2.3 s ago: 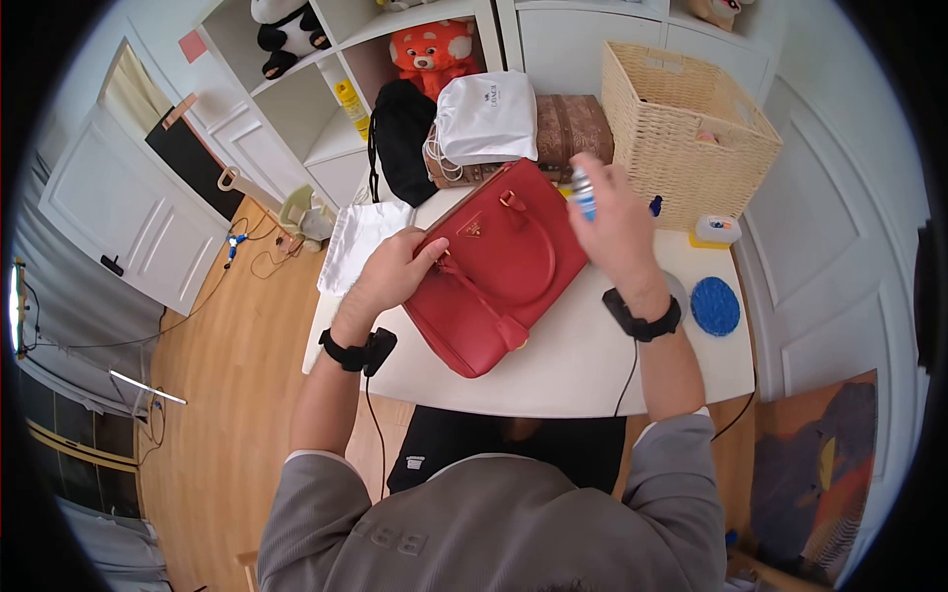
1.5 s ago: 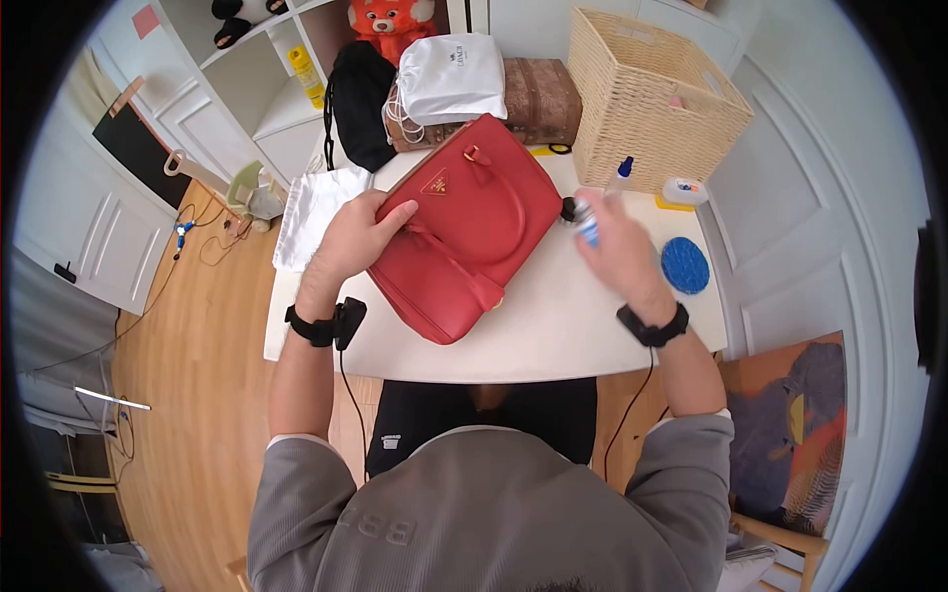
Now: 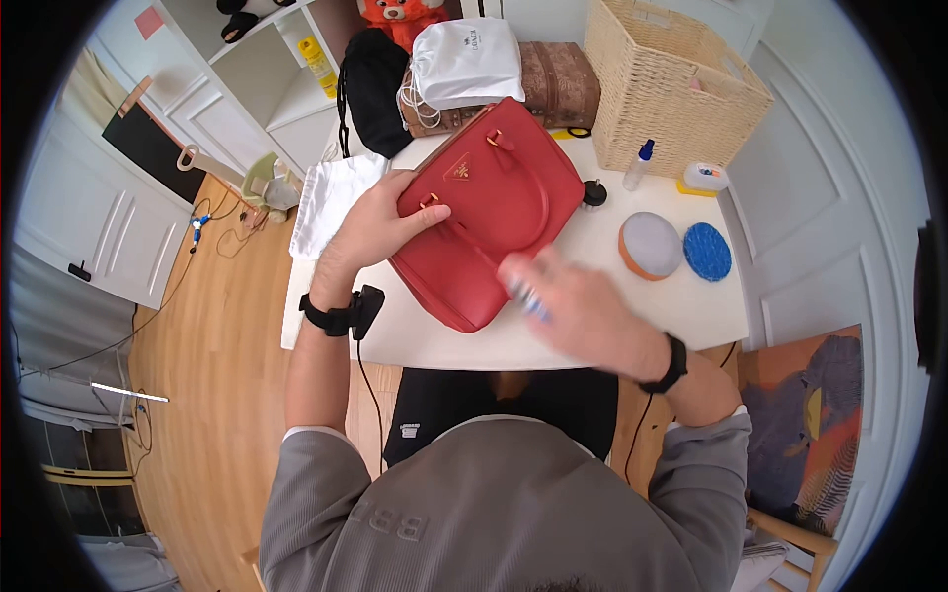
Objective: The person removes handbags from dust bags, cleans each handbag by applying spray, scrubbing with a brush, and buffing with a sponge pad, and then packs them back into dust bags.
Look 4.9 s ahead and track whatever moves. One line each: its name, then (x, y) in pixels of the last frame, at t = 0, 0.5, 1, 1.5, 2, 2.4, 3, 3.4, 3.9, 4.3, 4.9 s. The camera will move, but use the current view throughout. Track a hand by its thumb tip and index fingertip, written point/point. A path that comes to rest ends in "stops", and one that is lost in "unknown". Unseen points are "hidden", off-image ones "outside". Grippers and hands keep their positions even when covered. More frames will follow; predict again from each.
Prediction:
blue and silver spray can: (532, 302) (614, 217) (574, 230) (553, 158) (596, 176) (690, 177) (673, 181) stops
left hand: (448, 211)/(431, 184) (437, 229)/(427, 182) (436, 230)/(425, 184) (442, 232)/(428, 180) (441, 234)/(425, 182) (443, 233)/(427, 182) (443, 233)/(427, 184) (446, 233)/(430, 183) (450, 230)/(428, 180) (451, 205)/(435, 192) (431, 201)/(430, 175)
right hand: (536, 310)/(513, 272) (610, 228)/(608, 187) (564, 241)/(559, 196) (536, 171)/(536, 116) (577, 188)/(588, 139) (678, 149)/(700, 130) (664, 169)/(685, 153) (589, 200)/(588, 175) (568, 217)/(558, 198) (488, 141)/(486, 76) (516, 160)/(539, 144)

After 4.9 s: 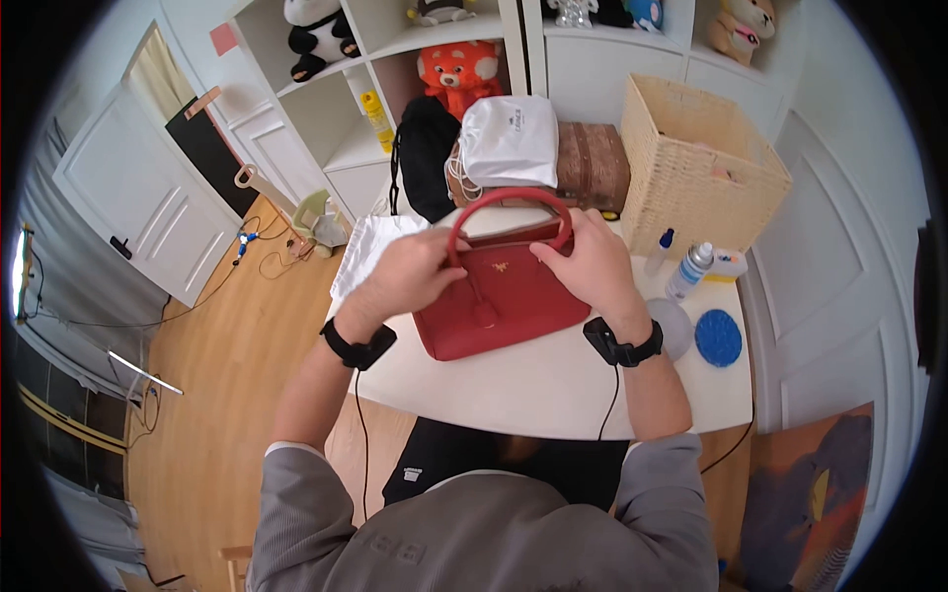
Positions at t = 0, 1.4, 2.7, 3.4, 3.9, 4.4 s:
left hand: (460, 275)/(462, 251) (478, 285)/(483, 272) (475, 244)/(496, 235) (463, 229)/(465, 219) (468, 276)/(467, 236) (456, 240)/(463, 222)
right hand: (538, 247)/(561, 233) (538, 258)/(566, 235) (535, 254)/(560, 228) (535, 253)/(561, 228) (524, 244)/(561, 227) (521, 239)/(557, 212)

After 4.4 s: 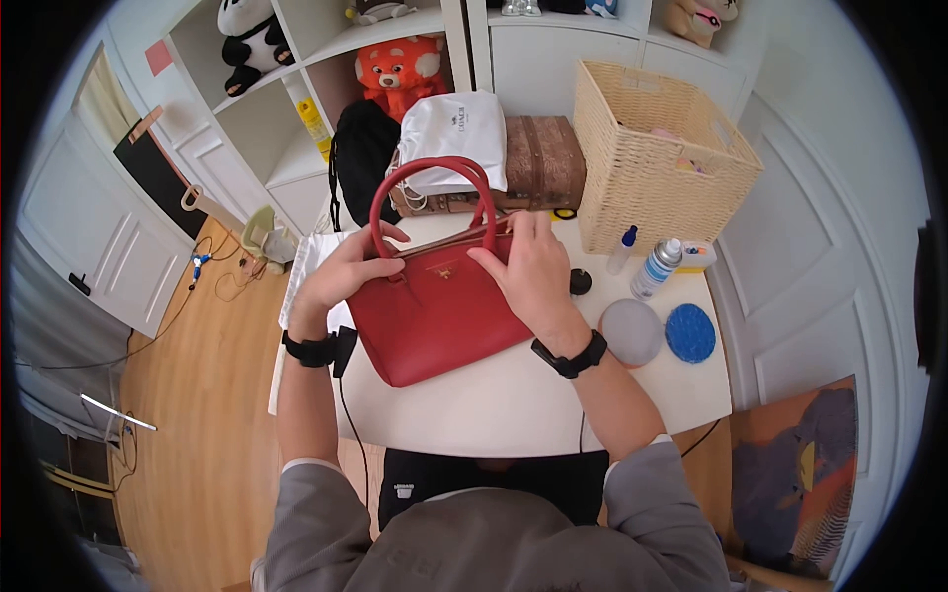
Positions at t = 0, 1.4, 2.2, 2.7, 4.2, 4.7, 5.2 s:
black brush with white bristles: (579, 281) (579, 281) (578, 213) (528, 297) (487, 291) (477, 310) (441, 240)
left hand: (400, 264)/(406, 242) (401, 256)/(401, 252) (396, 246)/(402, 244) (392, 252)/(401, 244) (392, 241)/(403, 229) (396, 247)/(404, 236) (395, 250)/(407, 232)
right hand: (472, 255)/(510, 222) (520, 248)/(544, 209) (568, 240)/(568, 197) (528, 328)/(519, 296) (476, 336)/(468, 304) (479, 333)/(464, 310) (432, 271)/(424, 239)

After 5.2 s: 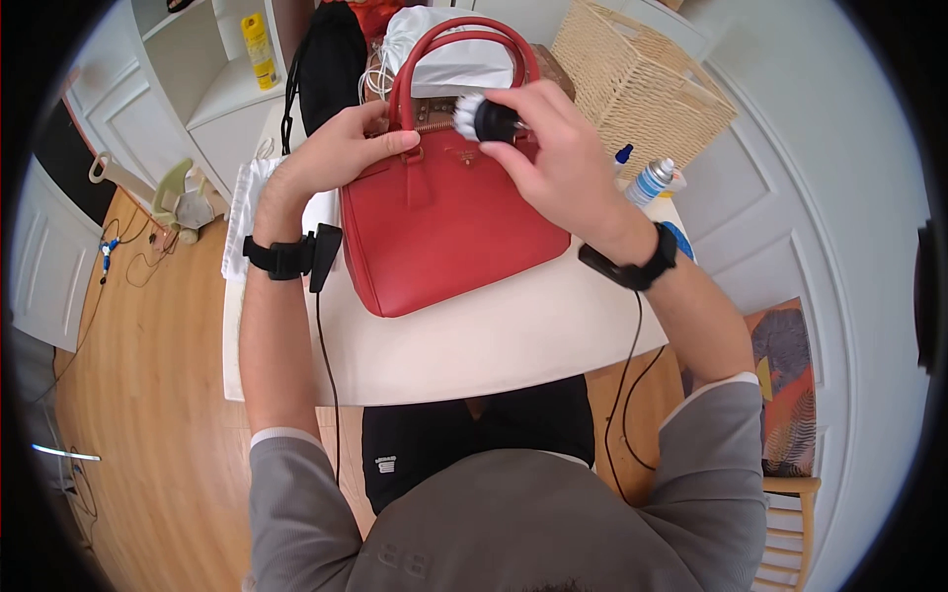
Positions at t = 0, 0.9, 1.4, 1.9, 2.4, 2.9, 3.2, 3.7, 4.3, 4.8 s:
black brush with white bristles: (486, 120) (446, 131) (429, 284) (402, 257) (352, 174) (409, 292) (523, 243) (489, 218) (497, 226) (464, 199)
left hand: (418, 134)/(414, 124) (413, 122)/(411, 126) (396, 103)/(408, 119) (375, 80)/(398, 114) (356, 76)/(393, 106) (412, 145)/(397, 113) (411, 142)/(393, 112) (415, 140)/(389, 105) (417, 158)/(395, 108) (399, 124)/(392, 121)
right hand: (491, 147)/(493, 105) (451, 155)/(457, 119) (453, 304)/(425, 271) (420, 278)/(399, 251) (371, 198)/(360, 159) (434, 308)/(414, 282) (539, 259)/(529, 233) (508, 241)/(488, 199) (513, 249)/(495, 228) (473, 227)/(464, 187)

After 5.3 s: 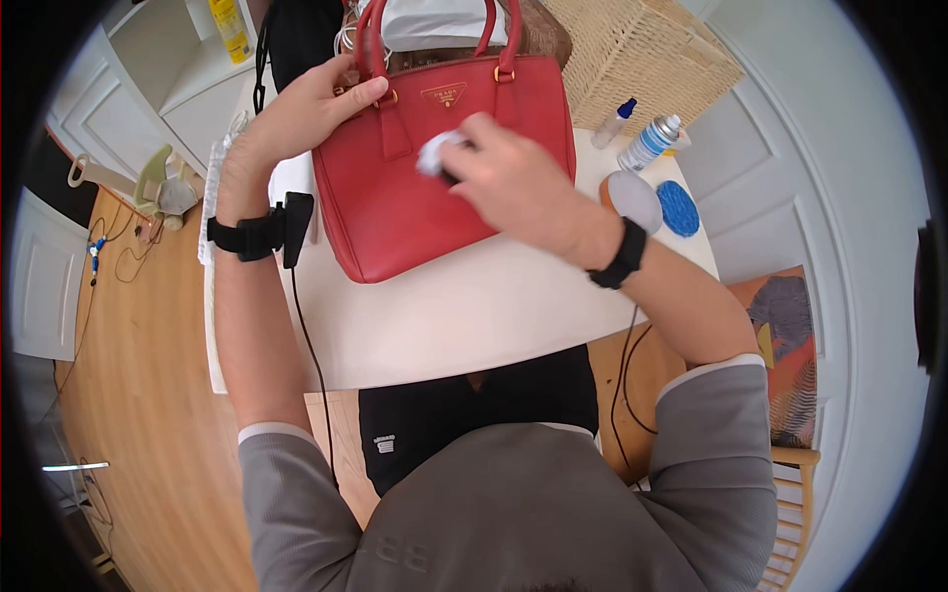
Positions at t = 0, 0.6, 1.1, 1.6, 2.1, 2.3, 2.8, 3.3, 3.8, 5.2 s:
black brush with white bristles: (443, 157) (384, 141) (480, 116) (481, 83) (374, 103) (411, 95) (521, 84) (545, 52) (557, 197) (534, 95)
left hand: (384, 80)/(376, 71) (344, 37)/(367, 61) (355, 41)/(367, 62) (338, 33)/(355, 57) (333, 47)/(352, 67) (368, 59)/(364, 60) (381, 99)/(367, 60) (381, 96)/(364, 60) (388, 103)/(372, 61) (379, 129)/(372, 71)
right hand: (458, 179)/(445, 162) (397, 168)/(387, 126) (478, 139)/(485, 103) (474, 110)/(488, 71) (374, 126)/(382, 82) (415, 114)/(420, 80) (519, 95)/(529, 65) (548, 66)/(554, 35) (559, 210)/(564, 186) (521, 106)/(540, 78)

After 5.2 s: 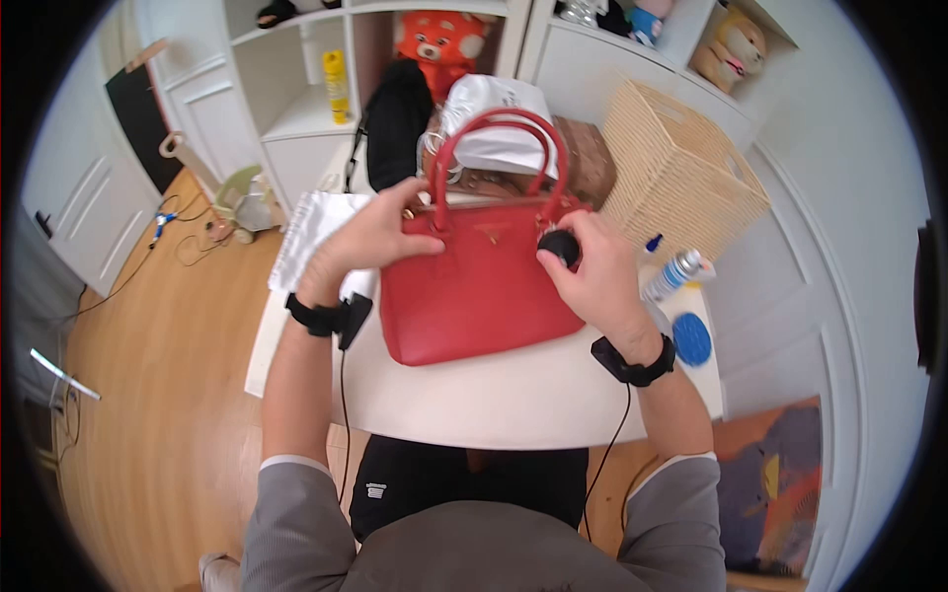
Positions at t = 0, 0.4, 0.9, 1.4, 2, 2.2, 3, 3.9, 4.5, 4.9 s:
red leather handbag: (481, 278) (491, 301) (490, 300) (540, 323) (536, 336) (534, 330) (510, 287) (504, 296) stops
black brush with white bristles: (557, 247) (547, 272) (504, 279) (550, 268) (547, 269) (545, 271) (573, 252) (551, 275) (530, 312) (539, 299)
left hand: (437, 250)/(441, 197) (440, 292)/(436, 224) (431, 317)/(405, 240) (529, 322)/(515, 256) (578, 303)/(571, 249) (591, 229)/(582, 215) (534, 168)/(516, 160) (476, 329)/(477, 291) (470, 332)/(483, 310) (522, 339)/(493, 312)
right hand: (545, 255)/(564, 234) (536, 277)/(554, 255) (493, 287)/(510, 239) (544, 262)/(553, 236) (541, 284)/(553, 251) (540, 289)/(552, 255) (565, 254)/(584, 230) (541, 281)/(550, 235) (524, 300)/(502, 239) (533, 292)/(523, 221)

